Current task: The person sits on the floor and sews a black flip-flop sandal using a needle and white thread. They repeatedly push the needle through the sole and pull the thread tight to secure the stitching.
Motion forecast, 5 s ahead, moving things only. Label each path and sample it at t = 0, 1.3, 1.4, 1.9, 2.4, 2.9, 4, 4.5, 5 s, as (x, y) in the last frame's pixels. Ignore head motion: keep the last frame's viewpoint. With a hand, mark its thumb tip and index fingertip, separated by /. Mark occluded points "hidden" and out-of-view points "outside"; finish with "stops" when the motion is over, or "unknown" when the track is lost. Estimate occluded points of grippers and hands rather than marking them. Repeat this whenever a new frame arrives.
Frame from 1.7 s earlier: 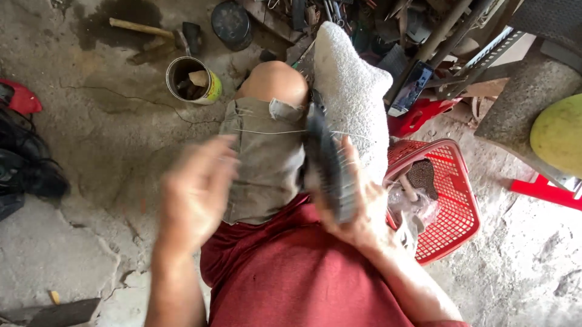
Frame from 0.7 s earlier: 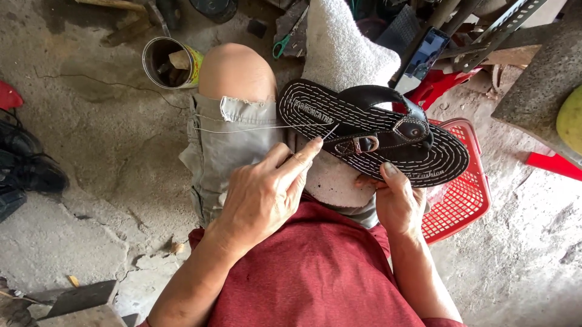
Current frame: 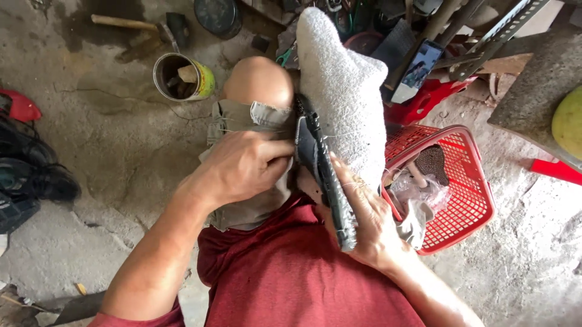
black flip-flop sandal: (324, 169) (304, 175) (303, 175) (307, 176) (289, 176) (328, 176) (355, 163) (348, 156) (351, 157)
sewing needle awl: hidden hidden hidden hidden (207, 157) (296, 157) (315, 165) (305, 151) (317, 146)
white thread: hidden hidden hidden (318, 152) (251, 148) (260, 143) (259, 136) (246, 134) (254, 132)
left hand: (285, 159)/(285, 164) (267, 156)/(277, 153) (275, 155)/(278, 154) (288, 155)/(274, 164) (246, 166)/(207, 163) (310, 179)/(280, 165) (300, 156)/(293, 159) (292, 149)/(294, 147) (319, 162)/(321, 165)
right hand: (323, 212)/(339, 166) (326, 167)/(328, 150) (327, 179)/(326, 172) (321, 164)/(317, 142) (329, 177)/(330, 151) (389, 275)/(387, 234) (383, 196)/(380, 169) (381, 189)/(376, 168) (387, 189)/(382, 168)

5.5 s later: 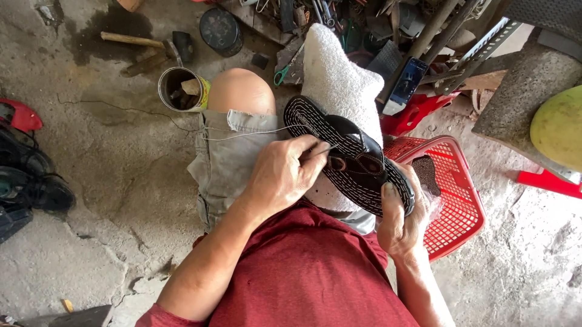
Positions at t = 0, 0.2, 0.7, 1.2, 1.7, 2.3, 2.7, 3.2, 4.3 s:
black flip-flop sandal: (348, 156) (351, 157) (354, 157) (353, 155) (325, 164) (295, 172) (332, 150) (358, 143) (324, 162)
sewing needle awl: (327, 149) (328, 149) (328, 150) (328, 149) (70, 210) (72, 169) (194, 157) (327, 144) hidden
white thread: (259, 133) (259, 132) (255, 130) (244, 134) (241, 168) (201, 164) (257, 146) (268, 137) (243, 137)
left hand: (322, 151)/(321, 151) (324, 154)/(327, 161) (304, 138)/(308, 131) (302, 137)/(311, 136) (160, 204)/(184, 215) (58, 172)/(77, 184) (242, 178)/(249, 158) (304, 174)/(322, 154) (292, 164)/(303, 157)
right hand: (380, 185)/(377, 162) (384, 185)/(382, 163) (387, 186)/(386, 162) (391, 185)/(388, 164) (320, 234)/(352, 155) (392, 180)/(402, 166) (340, 195)/(343, 190) (375, 174)/(374, 164) (336, 210)/(350, 179)

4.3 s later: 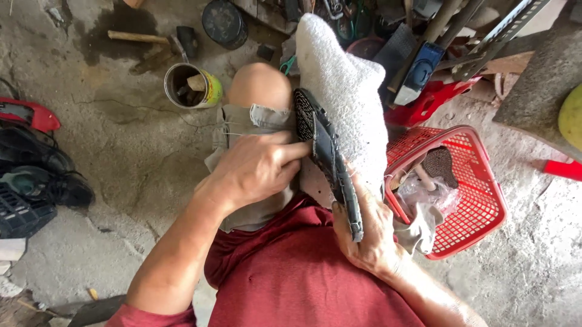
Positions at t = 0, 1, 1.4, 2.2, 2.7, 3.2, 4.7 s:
black flip-flop sandal: (327, 159) (297, 170) (293, 173) (298, 172) (335, 172) (352, 156) (318, 160)
sewing needle awl: hidden hidden hidden hidden (302, 176) (323, 156) (98, 207)
white thread: (244, 134) (326, 152) (319, 160) (250, 139) (251, 141) (248, 137) (242, 171)
left hand: (295, 162)/(307, 154) (268, 154)/(269, 169) (271, 159)/(262, 163) (279, 165)/(282, 157) (303, 192)/(288, 216) (306, 150)/(303, 150) (134, 189)/(156, 209)
right hand: (341, 208)/(355, 177) (334, 173)/(326, 163) (334, 177)/(330, 137) (286, 282)/(314, 191) (367, 205)/(359, 163) (396, 188)/(399, 220) (495, 137)/(485, 168)

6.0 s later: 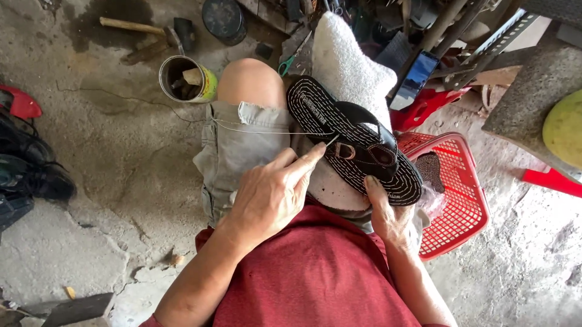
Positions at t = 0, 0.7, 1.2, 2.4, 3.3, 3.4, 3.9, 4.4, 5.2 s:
black flip-flop sandal: (354, 142) (338, 150) (326, 153) (302, 162) (307, 158) (310, 156) (329, 171) (339, 160) (313, 161)
sewing needle awl: (331, 141) (316, 142) hidden hidden hidden (282, 151) (301, 170) (326, 146) (320, 151)
white thread: (273, 133) (268, 131) hidden (331, 190) (268, 151) (257, 131) (269, 145) (262, 126) (261, 146)
left hand: (307, 171)/(327, 150) (290, 163)/(312, 152) (294, 154)/(306, 152) (285, 161)/(293, 149) (270, 160)/(268, 160) (282, 158)/(283, 147) (299, 179)/(288, 199) (297, 146)/(301, 144) (212, 157)/(211, 141)
right hand: (372, 185)/(371, 167) (349, 190)/(365, 160) (322, 219)/(341, 161) (328, 158)/(320, 144) (366, 241)/(353, 227) (320, 240)/(328, 186) (353, 203)/(350, 155) (372, 193)/(376, 218) (367, 163)/(369, 146)

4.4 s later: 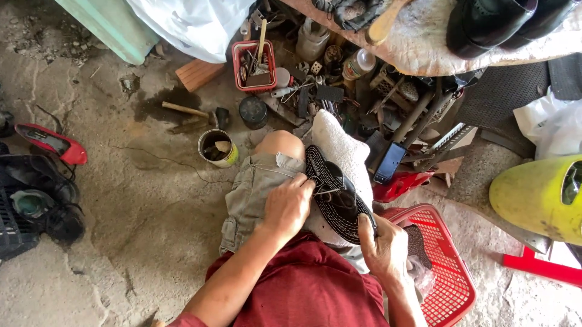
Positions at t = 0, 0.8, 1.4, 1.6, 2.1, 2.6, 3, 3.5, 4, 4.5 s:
black flip-flop sandal: (338, 193) (320, 193) (324, 196) (328, 200) (336, 193) (347, 189) (348, 191) (349, 197) (339, 195) (325, 196)
white thread: (280, 173) (282, 180) (270, 178) (273, 180) (274, 181) (273, 180) (282, 183) (283, 183) (267, 173) (295, 179)
left hand: (305, 190)/(308, 189) (248, 181)/(249, 171) (301, 199)/(308, 184) (310, 200)/(313, 196) (318, 193)/(321, 188) (315, 203)/(321, 180) (316, 212)/(332, 195) (317, 214)/(331, 199) (303, 199)/(318, 195) (304, 190)/(309, 187)
right hand: (363, 217)/(368, 243) (359, 204)/(360, 188) (380, 206)/(372, 220) (402, 205)/(386, 214) (362, 241)/(357, 247) (355, 206)/(360, 203) (361, 209)/(364, 205) (364, 219)/(368, 214) (346, 218)/(351, 205) (330, 239)/(338, 201)

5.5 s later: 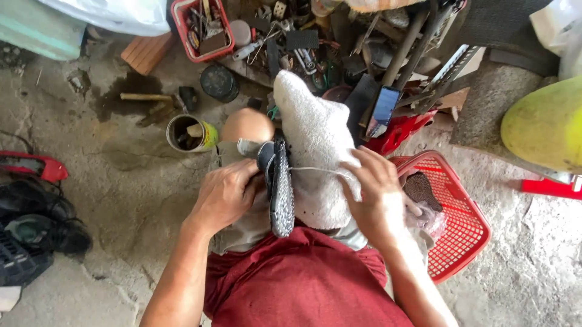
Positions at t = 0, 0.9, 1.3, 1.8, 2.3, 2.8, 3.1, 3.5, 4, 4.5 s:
black flip-flop sandal: (279, 184) (274, 182) (278, 184) (273, 183) (282, 187) (295, 188) (268, 188) (302, 182) (315, 176) (304, 184)
sewing needle awl: hidden hidden hidden hidden hidden (214, 194) (243, 187) (277, 178) (304, 174) hidden
white thread: (316, 169) (294, 178) (291, 157) (291, 158) (292, 174) (247, 177) (249, 172) (230, 175) (230, 176) (254, 179)
left hand: (253, 178)/(264, 177) (257, 172)/(259, 179) (263, 173)/(254, 182) (261, 169)/(249, 183) (265, 181)/(258, 183) (238, 203)/(209, 208) (247, 190)/(251, 187) (274, 189)/(271, 203) (290, 183)/(285, 179) (231, 173)/(246, 186)
right hand: (338, 179)/(338, 165) (315, 194)/(310, 200) (302, 135)/(298, 138) (301, 134)/(296, 137) (297, 188)/(289, 164) (312, 195)/(300, 187) (317, 237)/(311, 218) (309, 206)/(319, 172) (336, 202)/(337, 206) (308, 230)/(323, 209)

